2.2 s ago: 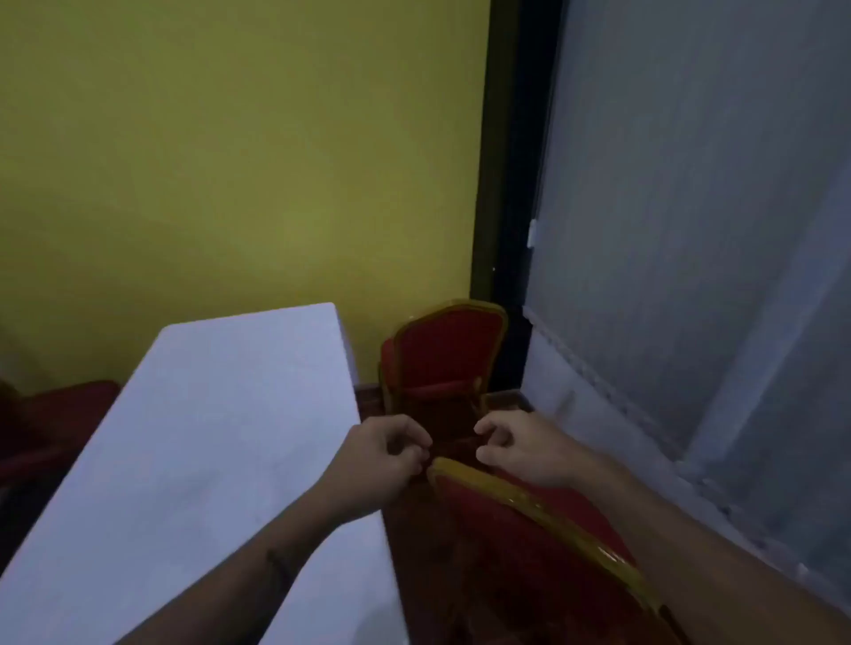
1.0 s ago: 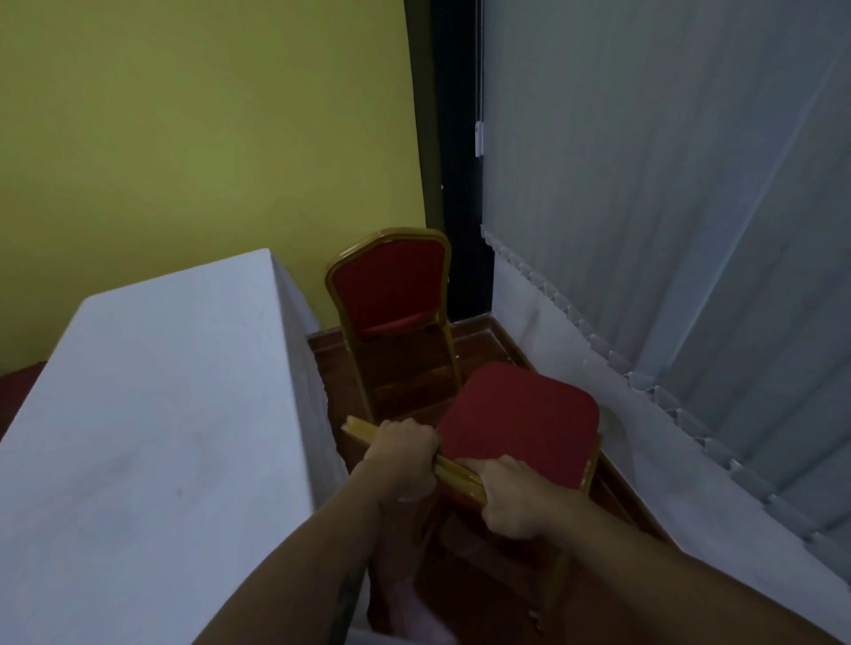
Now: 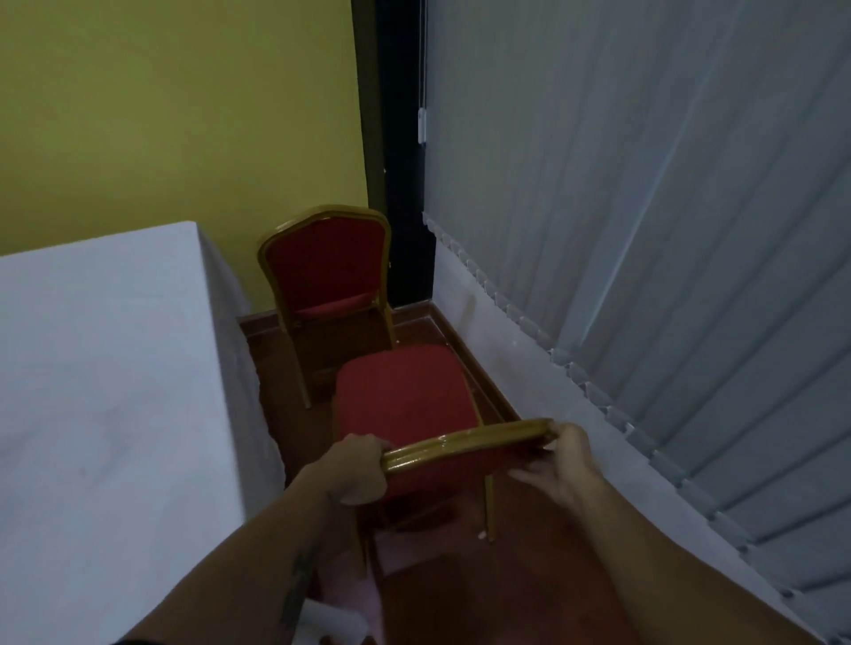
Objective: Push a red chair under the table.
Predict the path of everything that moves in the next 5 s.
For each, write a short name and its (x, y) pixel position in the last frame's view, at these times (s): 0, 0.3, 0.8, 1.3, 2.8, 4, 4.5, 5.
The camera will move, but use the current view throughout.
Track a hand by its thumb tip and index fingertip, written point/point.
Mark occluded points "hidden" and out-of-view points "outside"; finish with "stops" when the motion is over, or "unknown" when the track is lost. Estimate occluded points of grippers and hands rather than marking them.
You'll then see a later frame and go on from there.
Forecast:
red chair with gold frame: (423, 439) (415, 438) (424, 437) (458, 411) (398, 397) (298, 278) stops
left hand: (382, 478)/(397, 451) (377, 479)/(390, 466) (416, 484)/(410, 470) (487, 449)/(465, 443) (457, 382)/(440, 379) (344, 278)/(328, 276) (342, 212)/(329, 201) (326, 222)/(318, 220)
right hand: (541, 430)/(522, 431) (465, 416)/(479, 424) (492, 408)/(494, 402) (511, 363)/(509, 360) (423, 326)/(411, 316) (362, 252)/(359, 243) (379, 217)/(365, 197) (376, 225)/(359, 227)

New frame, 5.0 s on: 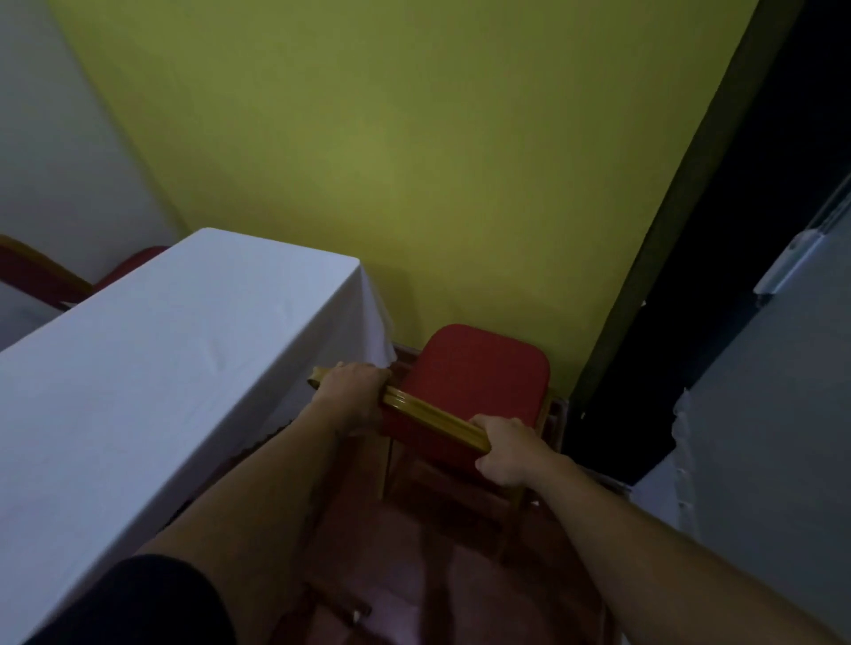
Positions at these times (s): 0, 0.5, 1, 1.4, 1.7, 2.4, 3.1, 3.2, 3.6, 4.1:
red chair with gold frame: (459, 406) (461, 415) (453, 425) (439, 426) (421, 437) (375, 453) (327, 428) (325, 428) (306, 410) (299, 414)
left hand: (388, 412)/(387, 395) (413, 441)/(411, 436) (403, 504)/(424, 453) (387, 488)/(395, 482) (411, 511)/(420, 499) (435, 517)/(443, 469) (369, 465)/(379, 421) (373, 458)/(381, 419) (336, 441)/(350, 406) (345, 440)/(347, 412)
right hand: (480, 463)/(465, 431) (534, 469)/(512, 453) (531, 452)/(517, 448) (502, 439)/(509, 435) (517, 438)/(518, 441) (476, 391)/(479, 399) (405, 356)/(410, 360) (404, 351)/(407, 354) (380, 347)/(381, 350) (379, 340)/(379, 351)

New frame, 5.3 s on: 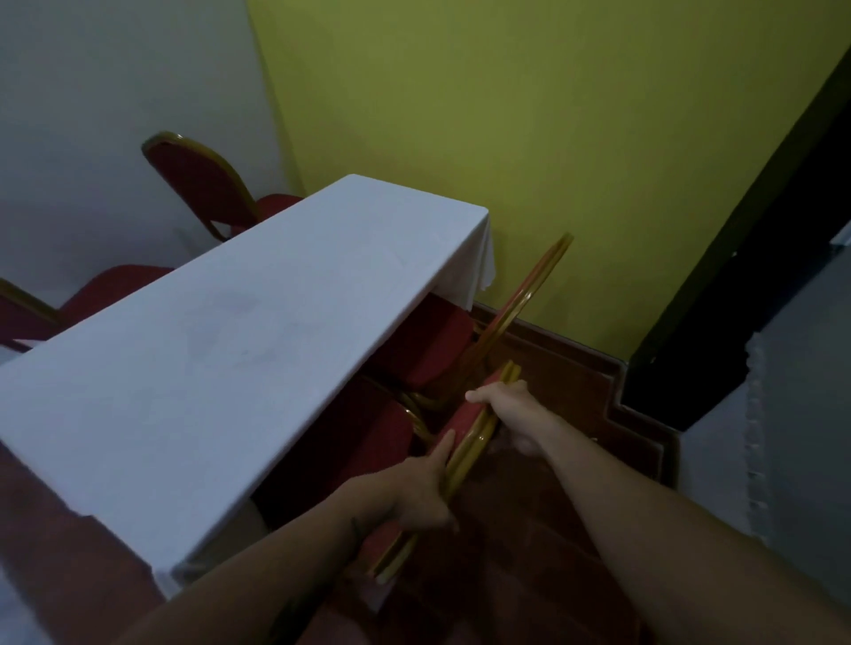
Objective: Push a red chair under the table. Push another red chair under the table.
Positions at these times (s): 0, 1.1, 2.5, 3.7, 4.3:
red chair with gold frame: (392, 459) outside stops
red chair with gold frame and white legs: (73, 303) (73, 303) outside outside outside
left hand: (465, 522)/(454, 432) (211, 420)/(237, 412) outside outside outside
right hand: (470, 402)/(491, 394) (340, 356)/(331, 335) outside outside outside

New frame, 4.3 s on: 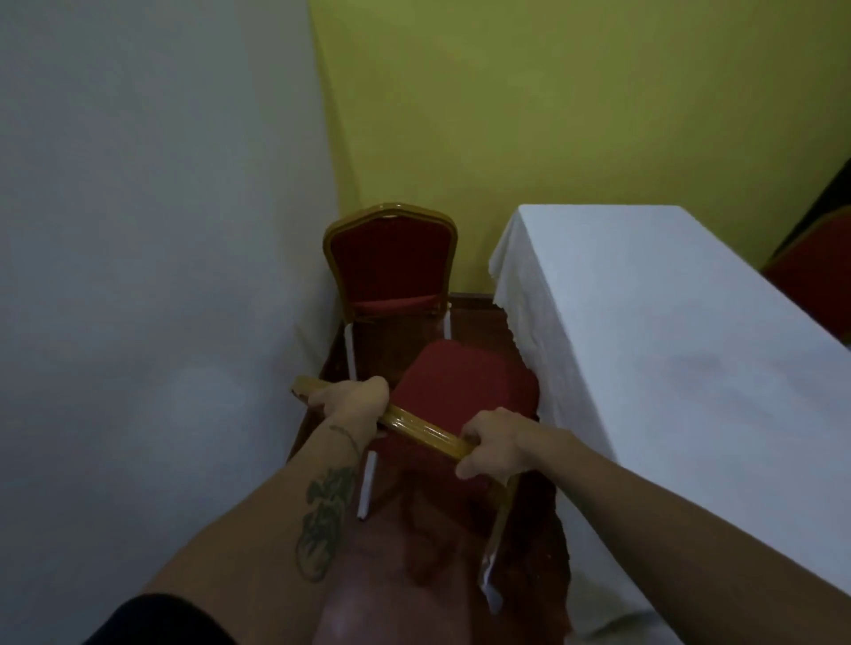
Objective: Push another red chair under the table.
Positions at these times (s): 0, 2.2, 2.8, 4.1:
red chair with gold frame and white legs: (445, 412) (451, 417) (457, 419) (423, 293)
red chair with gold frame and white legs: (395, 290) (395, 290) (395, 290) (394, 272)
left hand: (377, 391)/(336, 393) (415, 327)/(406, 313) (427, 314)/(416, 316) (351, 231)/(351, 225)
right hand: (455, 470)/(466, 461) (437, 458)/(417, 460) (474, 392)/(485, 421) (415, 221)/(428, 202)

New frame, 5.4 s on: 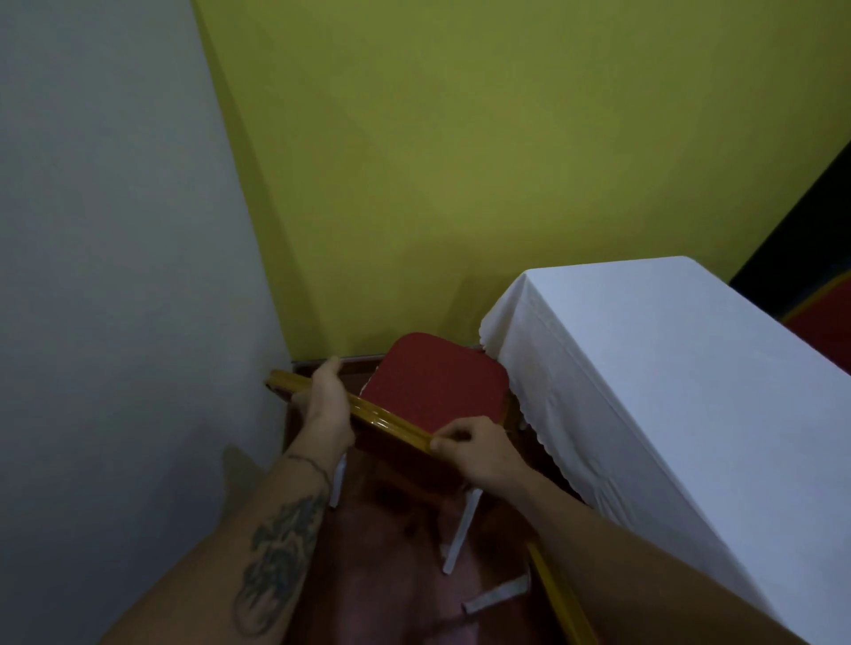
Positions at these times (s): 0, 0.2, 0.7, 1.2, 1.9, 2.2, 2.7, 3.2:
red chair with gold frame and white legs: (415, 412) (413, 411) (406, 416) (414, 427) (460, 431) (488, 417) (513, 411) (516, 428)
left hand: (346, 361)/(331, 382) (356, 390)/(302, 394) (325, 381)/(284, 374) (311, 373)/(310, 362) (382, 348)/(376, 338) (438, 337)/(418, 314) (462, 323)/(457, 318) (473, 352)/(451, 341)
right hand: (431, 442)/(432, 448) (454, 434)/(467, 445) (422, 476)/(416, 479) (386, 475)/(368, 502) (421, 468)/(395, 490) (463, 436)/(454, 451) (471, 454)/(492, 418) (489, 479)/(502, 439)

